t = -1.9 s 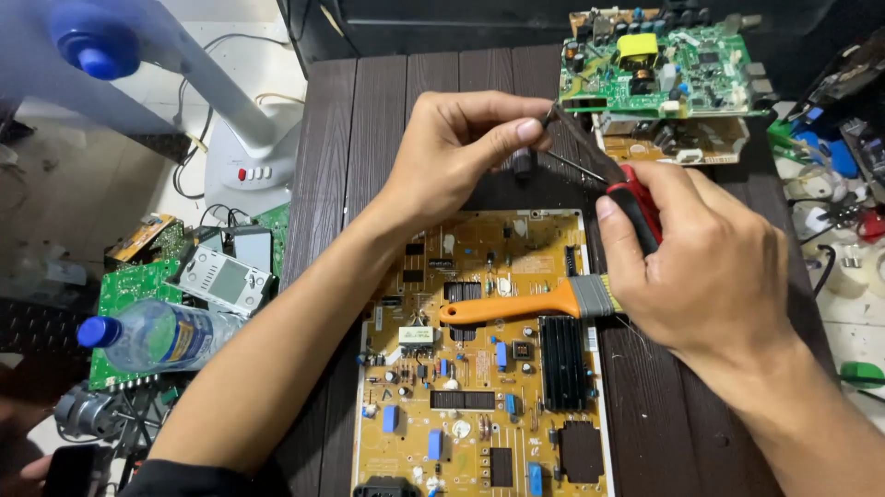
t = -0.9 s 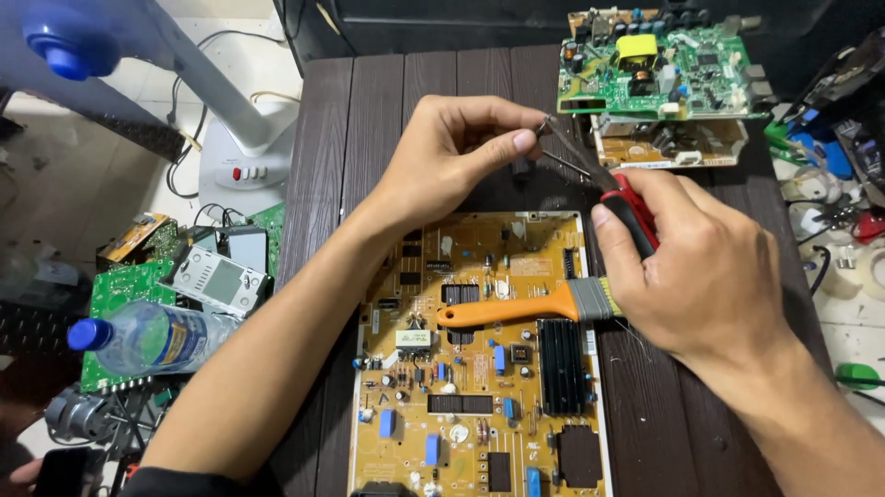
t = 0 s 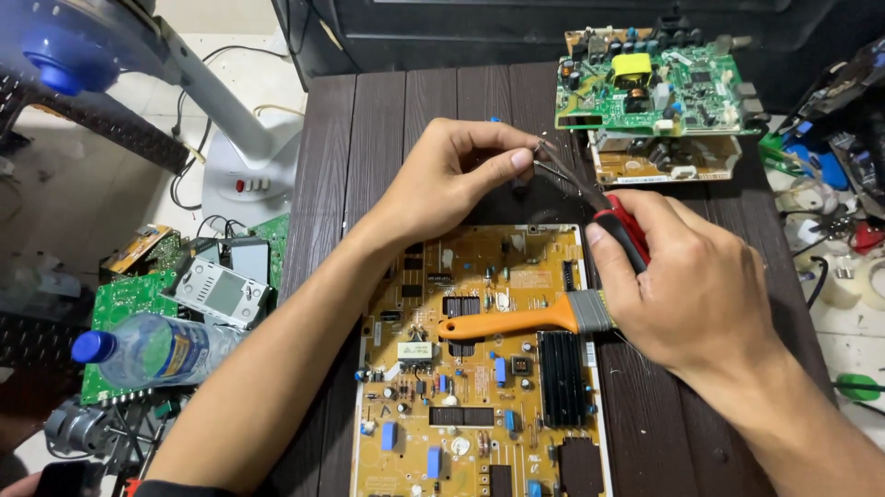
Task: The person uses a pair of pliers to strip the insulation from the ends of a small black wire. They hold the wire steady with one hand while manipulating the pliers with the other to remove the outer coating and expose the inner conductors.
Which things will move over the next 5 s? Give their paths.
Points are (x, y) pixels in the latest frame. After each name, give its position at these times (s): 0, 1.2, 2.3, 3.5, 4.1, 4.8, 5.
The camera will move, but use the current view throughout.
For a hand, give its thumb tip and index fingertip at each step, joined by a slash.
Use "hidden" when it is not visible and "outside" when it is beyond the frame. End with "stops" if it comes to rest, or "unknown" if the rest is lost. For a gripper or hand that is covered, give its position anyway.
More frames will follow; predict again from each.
left hand: (531, 157)/(548, 154) (535, 165)/(542, 154) (535, 171)/(535, 156) (536, 174)/(538, 159) (536, 175)/(530, 160) stops
right hand: (602, 234)/(609, 207) (605, 229)/(613, 206) (598, 236)/(604, 211) (601, 239)/(605, 220) (595, 244)/(591, 230) (592, 227)/(601, 224) (596, 223)/(602, 210)

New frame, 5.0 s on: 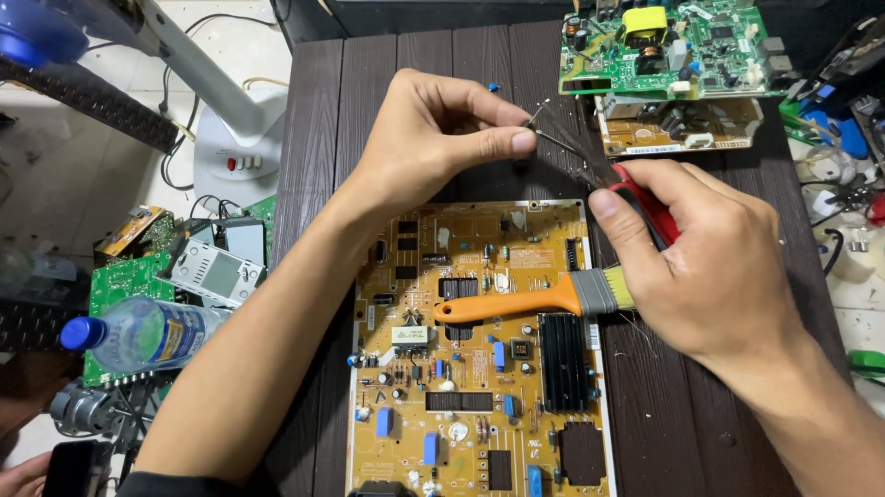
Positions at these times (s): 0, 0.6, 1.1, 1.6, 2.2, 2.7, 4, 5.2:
red and black needle-nose pliers: (617, 184) (614, 187) (615, 186) (610, 190) (606, 201) (605, 188) (601, 200) (599, 191)
right hand: (602, 197)/(609, 183) (598, 202)/(603, 191) (605, 206)/(600, 189) (612, 201)/(593, 223) (610, 205)/(582, 241) (599, 208)/(583, 202) (599, 215)/(594, 254) (596, 212)/(581, 219)

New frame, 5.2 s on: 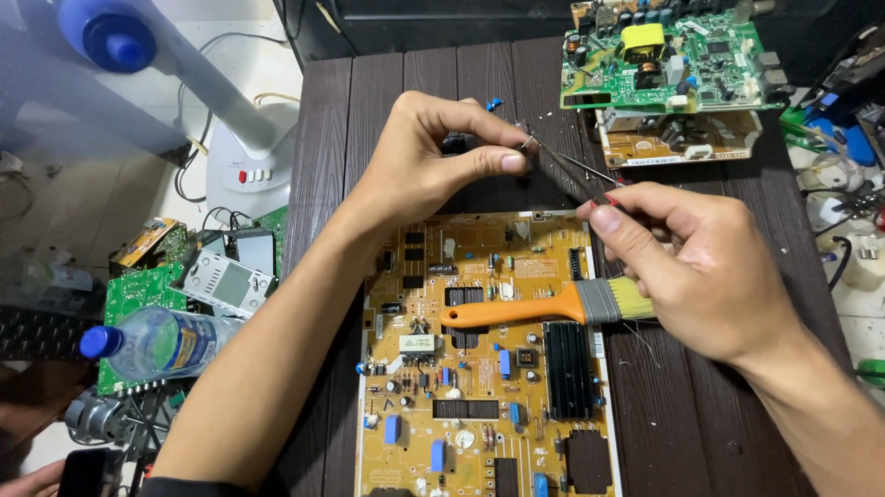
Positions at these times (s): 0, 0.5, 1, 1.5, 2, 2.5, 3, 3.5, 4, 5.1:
small black wire piece: (527, 145) (526, 145) (525, 148) (522, 152) (522, 153) (522, 154) (527, 140) (528, 143) (528, 145) (538, 131)
left hand: (528, 163)/(526, 146) (525, 161)/(526, 145) (526, 164)/(525, 152) (529, 163)/(525, 154) (530, 162)/(526, 158) (530, 165)/(526, 157) (530, 149)/(525, 137) (526, 151)/(524, 146) (527, 154)/(524, 148) (525, 126)/(539, 127)
right hand: (597, 222)/(582, 229) (601, 226)/(580, 220) (600, 224)/(581, 230) (605, 227)/(585, 258) (604, 223)/(584, 262) (600, 224)/(585, 266) (608, 215)/(585, 251) (599, 216)/(579, 258) (597, 217)/(580, 262) (609, 204)/(578, 242)

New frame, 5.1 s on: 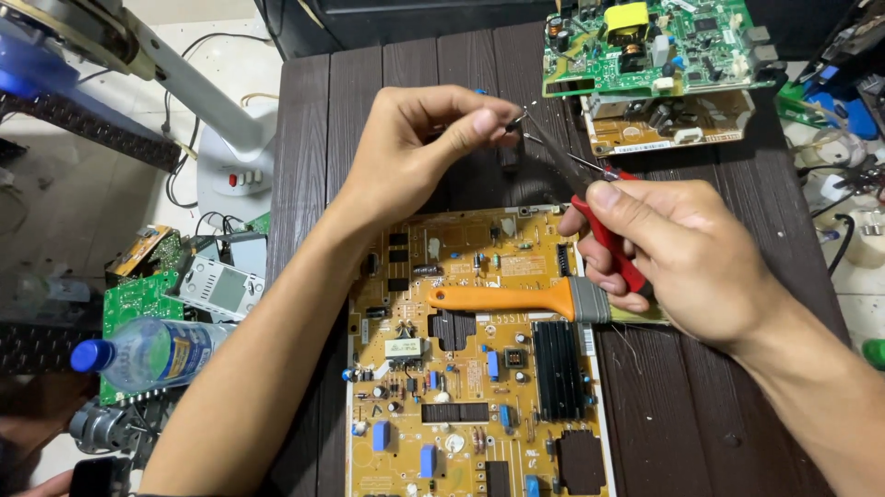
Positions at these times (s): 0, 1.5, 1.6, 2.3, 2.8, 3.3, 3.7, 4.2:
red and black needle-nose pliers: (585, 191) (607, 163) (608, 158) (613, 166) (602, 172) (602, 172) (606, 172) (631, 150)
left hand: (500, 118)/(516, 117) (520, 134)/(524, 156) (522, 134)/(526, 153) (536, 150)/(542, 184) (531, 149)/(535, 194) (529, 149)/(532, 195) (531, 154)/(540, 182) (520, 140)/(538, 179)
right hand: (594, 194)/(564, 235) (586, 178)/(613, 133) (586, 176)/(615, 125) (575, 173)/(632, 146) (566, 175)/(625, 157) (564, 182)/(619, 156) (571, 184)/(620, 158) (602, 165)/(652, 135)

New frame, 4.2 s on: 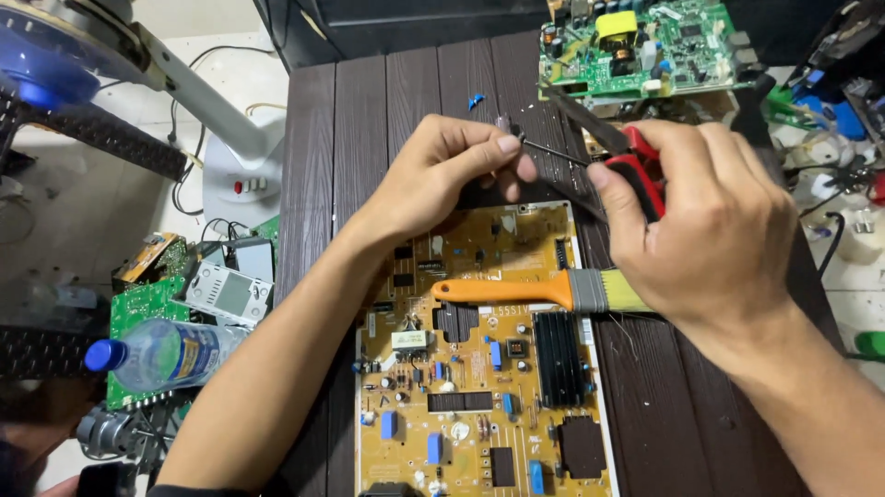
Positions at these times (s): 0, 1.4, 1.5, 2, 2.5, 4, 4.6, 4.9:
red and black needle-nose pliers: (622, 149) (591, 177) (592, 177) (589, 177) (595, 175) (616, 163) (597, 178) (598, 174)
small black wire piece: (517, 137) hidden hidden hidden (511, 134) (506, 121) (508, 120) (521, 124)
left hand: (518, 140)/(535, 177) (522, 152)/(523, 191) (524, 153)/(519, 199) (521, 152)/(515, 203) (522, 146)/(527, 178) (502, 135)/(505, 122) (505, 134)/(505, 107) (514, 147)/(514, 113)
right hand: (596, 164)/(642, 135) (572, 191)/(602, 156) (563, 192)/(603, 157) (561, 186)/(605, 163) (573, 184)/(606, 165) (588, 176)/(629, 151) (577, 190)/(601, 177) (581, 188)/(599, 170)

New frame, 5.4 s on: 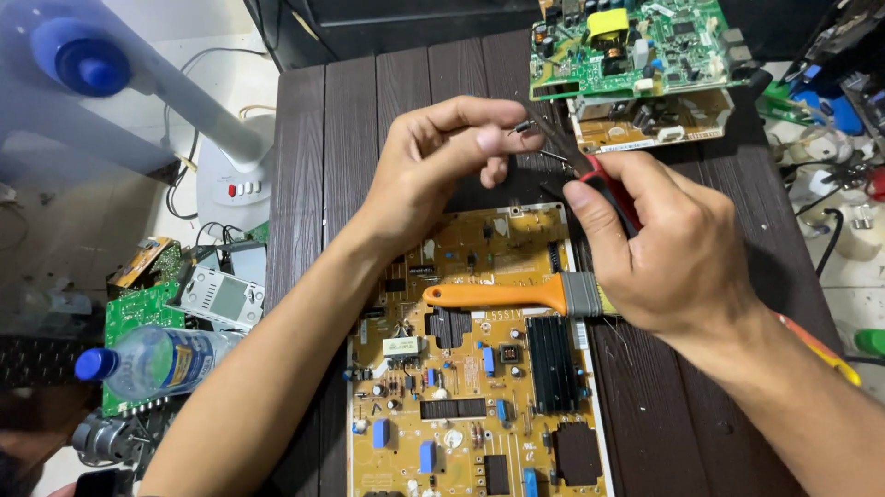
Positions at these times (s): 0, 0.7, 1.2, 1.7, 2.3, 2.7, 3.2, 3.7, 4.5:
left hand: (498, 140)/(522, 115) (530, 149)/(523, 130) (529, 148)/(522, 145) (528, 144)/(521, 147) (525, 142)/(518, 147) (525, 144)/(518, 151) (524, 141)/(516, 150) (523, 142)/(516, 143) (526, 148)/(520, 143)
right hand: (577, 189)/(590, 174) (572, 193)/(586, 191) (571, 192)/(579, 189) (570, 193)/(576, 191) (569, 192)/(575, 196) (570, 194)/(577, 197) (570, 194)/(574, 197) (571, 192)/(575, 200) (579, 190)/(580, 202)

